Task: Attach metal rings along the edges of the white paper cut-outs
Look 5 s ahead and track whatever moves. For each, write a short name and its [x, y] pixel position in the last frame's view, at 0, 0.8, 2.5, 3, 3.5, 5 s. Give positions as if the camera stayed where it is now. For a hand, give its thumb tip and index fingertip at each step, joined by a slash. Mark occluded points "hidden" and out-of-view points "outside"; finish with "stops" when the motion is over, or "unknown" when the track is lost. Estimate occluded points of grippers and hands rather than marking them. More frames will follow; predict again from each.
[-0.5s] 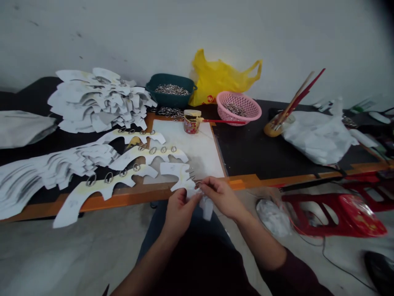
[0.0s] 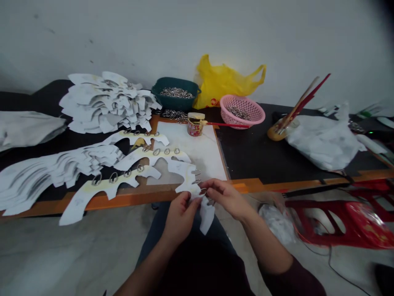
white paper cut-out with metal rings: [194, 189] [195, 186] [137, 123] [93, 66] hidden hidden
white paper cut-out with metal rings: [153, 155] [153, 155] [153, 155] [153, 155] [153, 155] [198, 182]
left hand: [201, 199]/[197, 206] [198, 197]/[199, 189] [121, 100]/[122, 109] [84, 67]/[72, 73] [133, 159]/[133, 148] [191, 174]/[185, 172]
right hand: [204, 192]/[202, 189] [199, 190]/[201, 185] [203, 160]/[196, 167] [198, 168]/[196, 172] [181, 156]/[180, 151] [195, 174]/[191, 175]

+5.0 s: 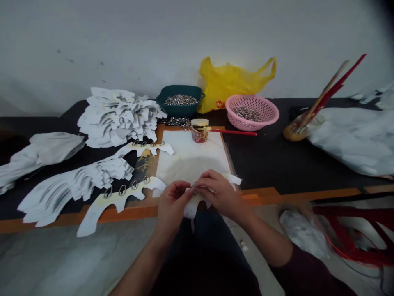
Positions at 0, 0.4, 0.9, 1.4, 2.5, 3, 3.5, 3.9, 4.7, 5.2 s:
white paper cut-out with metal rings: [203, 195] [202, 200] [195, 203] [195, 191] [195, 188] [192, 184] [185, 185] [184, 194] [193, 185] [196, 187]
left hand: [194, 189]/[189, 185] [199, 194]/[194, 189] [196, 195]/[191, 195] [191, 195]/[186, 196] [193, 199]/[189, 200] [187, 199]/[183, 204] [184, 202]/[179, 207] [183, 190]/[178, 184] [188, 187]/[187, 182] [191, 187]/[193, 187]
right hand: [198, 189]/[194, 189] [204, 192]/[199, 196] [200, 202]/[192, 206] [202, 197]/[201, 188] [198, 200]/[196, 200] [193, 197]/[191, 200] [191, 198]/[188, 199] [191, 191]/[186, 193] [199, 189]/[194, 191] [199, 185]/[196, 190]

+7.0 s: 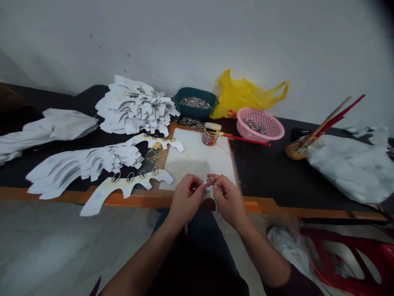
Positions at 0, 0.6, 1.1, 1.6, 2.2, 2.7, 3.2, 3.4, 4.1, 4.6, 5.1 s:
white paper cut-out with metal rings: [209, 190] [208, 191] [209, 191] [224, 192] [208, 183] stops
left hand: [205, 184]/[203, 187] [202, 184]/[203, 185] [204, 186]/[204, 188] [222, 184]/[213, 186] [200, 182]/[201, 180] [198, 181]/[200, 180] [201, 181]/[207, 181] [202, 181]/[208, 182] [203, 185]/[206, 181] [202, 183]/[204, 185] [199, 185]/[205, 184]
right hand: [215, 186]/[213, 191] [217, 190]/[213, 193] [217, 191]/[215, 195] [239, 192]/[234, 194] [212, 181]/[209, 179] [212, 185]/[205, 182] [209, 184]/[204, 186] [211, 183]/[205, 183] [209, 184]/[205, 185] [208, 185]/[205, 185] [212, 183]/[206, 186]

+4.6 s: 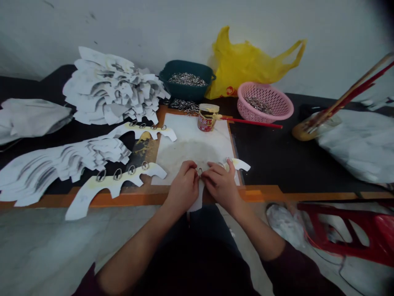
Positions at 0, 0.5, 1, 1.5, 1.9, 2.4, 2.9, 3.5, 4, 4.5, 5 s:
white paper cut-out with metal rings: [203, 177] [203, 176] [205, 175] [202, 175] [202, 175] [202, 175] [203, 175] [206, 176] [207, 176] [215, 178] [217, 185]
left hand: [197, 176]/[200, 178] [194, 178]/[201, 177] [195, 181]/[201, 179] [195, 182]/[200, 179] [199, 176]/[199, 179] [197, 177]/[200, 177] [198, 179]/[201, 179] [196, 184]/[202, 184] [197, 187]/[200, 188] [201, 175]/[199, 176] [204, 181]/[201, 178]
right hand: [205, 177]/[201, 178] [209, 175]/[203, 178] [208, 179]/[204, 181] [208, 179]/[202, 182] [208, 181]/[201, 182] [208, 182]/[201, 183] [214, 181]/[203, 183] [214, 180]/[204, 182] [214, 181]/[205, 184] [217, 178]/[212, 167] [221, 183]/[217, 177]

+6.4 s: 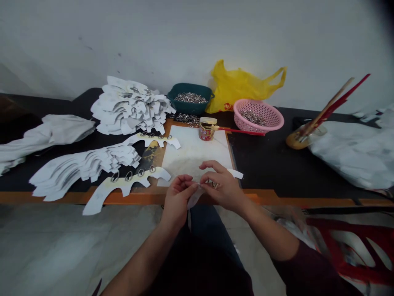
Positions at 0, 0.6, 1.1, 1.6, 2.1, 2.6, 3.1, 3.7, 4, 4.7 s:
white paper cut-out with metal rings: [202, 186] [208, 191] [209, 189] [205, 185] [195, 191] [195, 192] [194, 196] [192, 193] stops
left hand: [198, 184]/[191, 179] [204, 186]/[198, 178] [199, 184]/[195, 176] [201, 205]/[199, 195] [205, 201]/[197, 196] [202, 201]/[198, 199] [196, 195]/[193, 193] [196, 194]/[197, 196] [197, 194]/[197, 202] [201, 190]/[197, 180]
right hand: [203, 183]/[201, 186] [203, 183]/[200, 180] [208, 187]/[201, 176] [208, 181]/[207, 177] [204, 189]/[207, 190] [203, 191]/[205, 193] [200, 193]/[201, 190] [202, 190]/[204, 188] [203, 192]/[204, 192] [204, 191]/[198, 191]

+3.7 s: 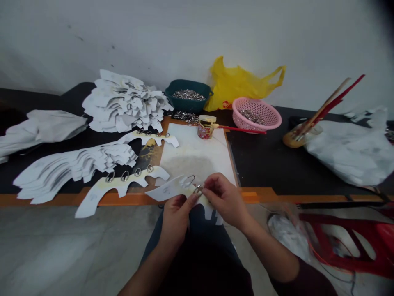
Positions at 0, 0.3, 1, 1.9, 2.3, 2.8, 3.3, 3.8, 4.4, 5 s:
white paper cut-out with metal rings: [193, 192] [192, 193] [194, 192] [202, 191] [201, 191] [203, 191] [202, 188] stops
left hand: [198, 194]/[197, 196] [198, 194]/[198, 202] [203, 190]/[198, 180] [206, 182]/[201, 181] [206, 181]/[207, 186] [208, 185]/[201, 186] [208, 181]/[202, 184] [205, 184]/[202, 184] [203, 188]/[202, 188] [199, 190]/[198, 193]
right hand: [203, 190]/[205, 187] [204, 191]/[206, 192] [205, 191]/[199, 191] [210, 185]/[204, 184] [212, 191]/[209, 182] [212, 190]/[209, 184] [209, 189]/[202, 190] [208, 185]/[207, 175] [206, 188]/[208, 191] [204, 189]/[203, 190]

